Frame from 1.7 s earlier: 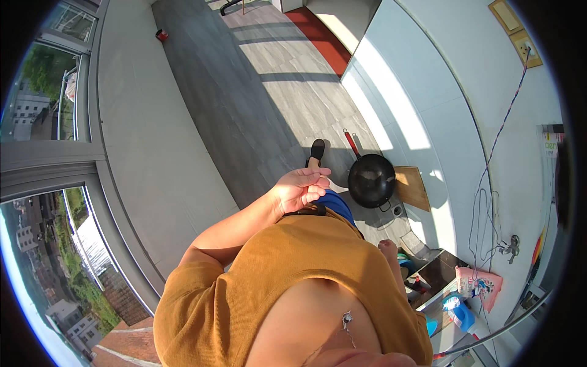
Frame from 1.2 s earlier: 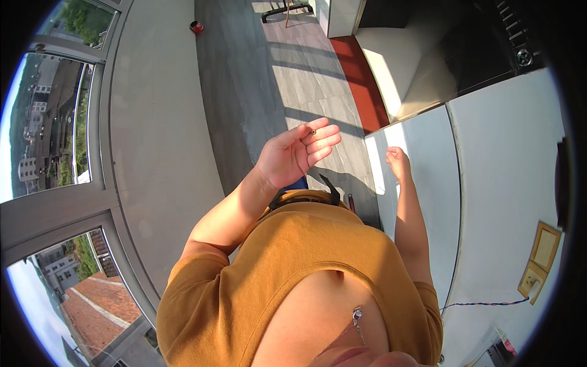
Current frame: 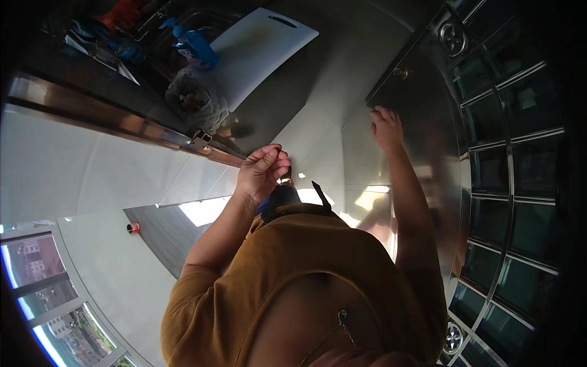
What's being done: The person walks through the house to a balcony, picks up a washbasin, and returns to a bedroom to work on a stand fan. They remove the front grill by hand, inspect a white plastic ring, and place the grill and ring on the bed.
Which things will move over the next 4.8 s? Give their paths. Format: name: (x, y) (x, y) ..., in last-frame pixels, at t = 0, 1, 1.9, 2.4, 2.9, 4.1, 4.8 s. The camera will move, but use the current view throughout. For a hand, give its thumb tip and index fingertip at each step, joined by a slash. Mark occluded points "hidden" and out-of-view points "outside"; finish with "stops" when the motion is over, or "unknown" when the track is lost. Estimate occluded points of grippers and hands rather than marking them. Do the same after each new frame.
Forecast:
left hand: (272, 151)/(279, 147) (341, 1)/(342, 2) outside outside outside (495, 27)/(496, 28) (499, 18)/(500, 18)
right hand: (376, 124)/(375, 115) (404, 126)/(406, 130) (407, 44)/(407, 49) (415, 5)/(413, 8) (431, 2)/(430, 3) (481, 56)/(481, 56) (506, 45)/(507, 47)

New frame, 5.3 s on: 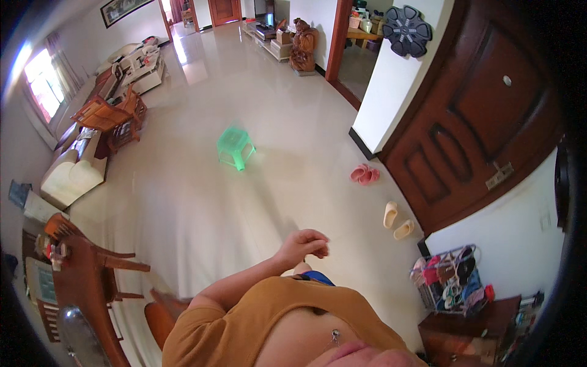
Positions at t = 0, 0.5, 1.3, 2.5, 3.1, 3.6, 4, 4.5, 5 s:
left hand: (323, 242)/(326, 243) (229, 138)/(231, 139) (259, 50)/(259, 51) (220, 30)/(221, 32) (223, 15)/(224, 16) (214, 21)/(214, 22) (222, 6)/(222, 7) (221, 3)/(221, 4) (220, 0)/(221, 2)
right hand: (370, 323)/(375, 325) (316, 112)/(319, 113) (333, 91)/(335, 94) (259, 33)/(260, 34) (264, 34)/(266, 35) (238, 21)/(239, 22) (222, 5)/(222, 5) stops

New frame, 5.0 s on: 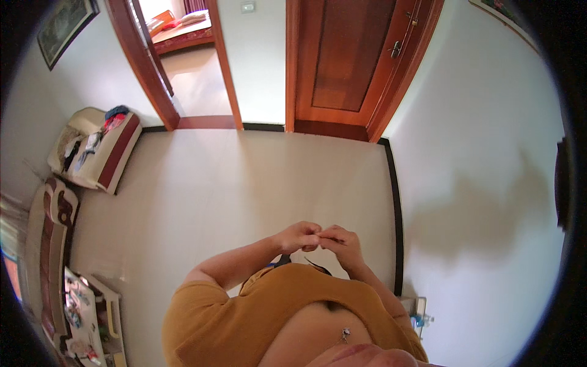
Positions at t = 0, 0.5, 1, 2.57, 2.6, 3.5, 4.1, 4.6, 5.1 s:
red-brown wooden door with lever handle: (347, 59) (347, 59) (355, 27) (360, 29) (362, 29) hidden hidden (403, 60) (404, 92)
left hand: (318, 234)/(319, 238) (376, 133)/(373, 134) (355, 42)/(351, 40) (379, 53)/(376, 46) (379, 53)/(376, 46) (366, 69)/(364, 71) (400, 62)/(401, 61) (393, 68)/(393, 68) (396, 71)/(396, 72)
right hand: (321, 241)/(318, 238) (379, 126)/(377, 128) (376, 88)/(375, 89) (401, 101)/(400, 104) (401, 102)/(401, 105) (398, 73)/(399, 75) (400, 56)/(401, 56) (423, 74)/(425, 74) (414, 93)/(411, 99)

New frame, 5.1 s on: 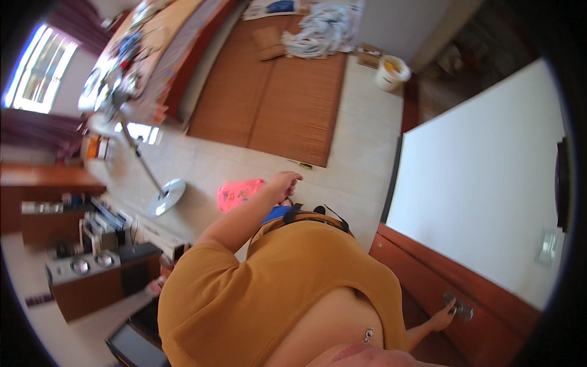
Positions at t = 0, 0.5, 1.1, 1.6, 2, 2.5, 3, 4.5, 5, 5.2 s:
red-brown wooden door with lever handle: (440, 317) (431, 263) (431, 263) (431, 263) (431, 263) hidden hidden hidden hidden hidden
yellow and black screwdriver: (303, 165) (303, 165) (303, 165) (303, 165) (303, 165) (299, 164) (314, 148) (145, 157) (119, 168) (106, 177)
left hand: (299, 176)/(300, 179) (280, 225)/(274, 224) (266, 251)/(265, 256) (281, 245)/(282, 248) (288, 222)/(286, 223) (285, 218)/(284, 220) (255, 224)/(258, 227) (129, 241)/(131, 242) (122, 223)/(125, 225) (123, 221)/(127, 224)
right hand: (454, 301)/(452, 307) (481, 272)/(492, 274) (336, 226)/(337, 228) (313, 226)/(313, 229) (311, 176)/(308, 172) (303, 172)/(304, 171) (317, 158)/(317, 150) (145, 164)/(147, 163) (119, 174)/(120, 173) (106, 183)/(108, 180)

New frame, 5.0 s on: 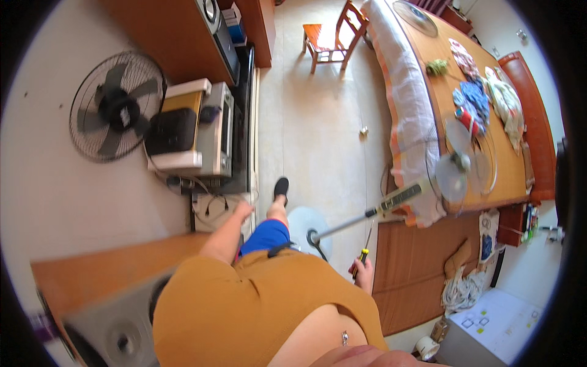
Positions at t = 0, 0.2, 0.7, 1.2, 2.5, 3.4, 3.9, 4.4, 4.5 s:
yellow and black screwdriver: (365, 252) (345, 222) (384, 184) (408, 102) (434, 78) (449, 115) (440, 108) (442, 90) (442, 89)
small orange wooden chair: (330, 40) (330, 40) (330, 40) (330, 40) (333, 65) (304, 86) (316, 75) (303, 65) (304, 60)
left hand: (254, 210)/(251, 212) (256, 209)/(253, 211) (260, 158)/(257, 162) (318, 56)/(316, 56) (350, 26)/(348, 26) (322, 57)/(318, 56) (360, 77)/(362, 76) (344, 77)/(345, 78) (343, 77)/(343, 79)
right hand: (357, 260)/(358, 259) (336, 231)/(342, 230) (375, 190)/(380, 191) (403, 105)/(407, 108) (428, 77)/(432, 80) (455, 111)/(452, 114) (448, 104)/(448, 109) (435, 88)/(437, 90) (436, 86)/(438, 90)

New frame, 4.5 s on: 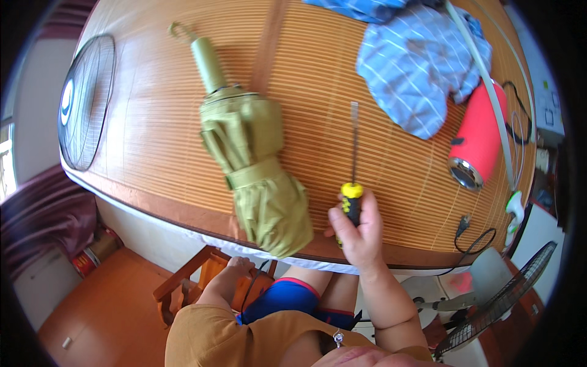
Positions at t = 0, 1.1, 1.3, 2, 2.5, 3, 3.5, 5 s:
yellow and black screwdriver: (352, 191) (328, 209) stops
left hand: (251, 279)/(250, 269) (262, 267)/(266, 265) (302, 284)/(308, 275) (327, 260)/(323, 246) (351, 167)/(352, 174) (348, 204)/(339, 202) (350, 208)/(341, 203) (403, 186)/(401, 150)
right hand: (332, 213)/(344, 192) (326, 224)/(368, 223) (317, 240)/(352, 242) (419, 258)/(426, 254) (528, 212)/(531, 207) (519, 186)/(519, 187) (517, 188)/(518, 185) (379, 172)/(384, 169)

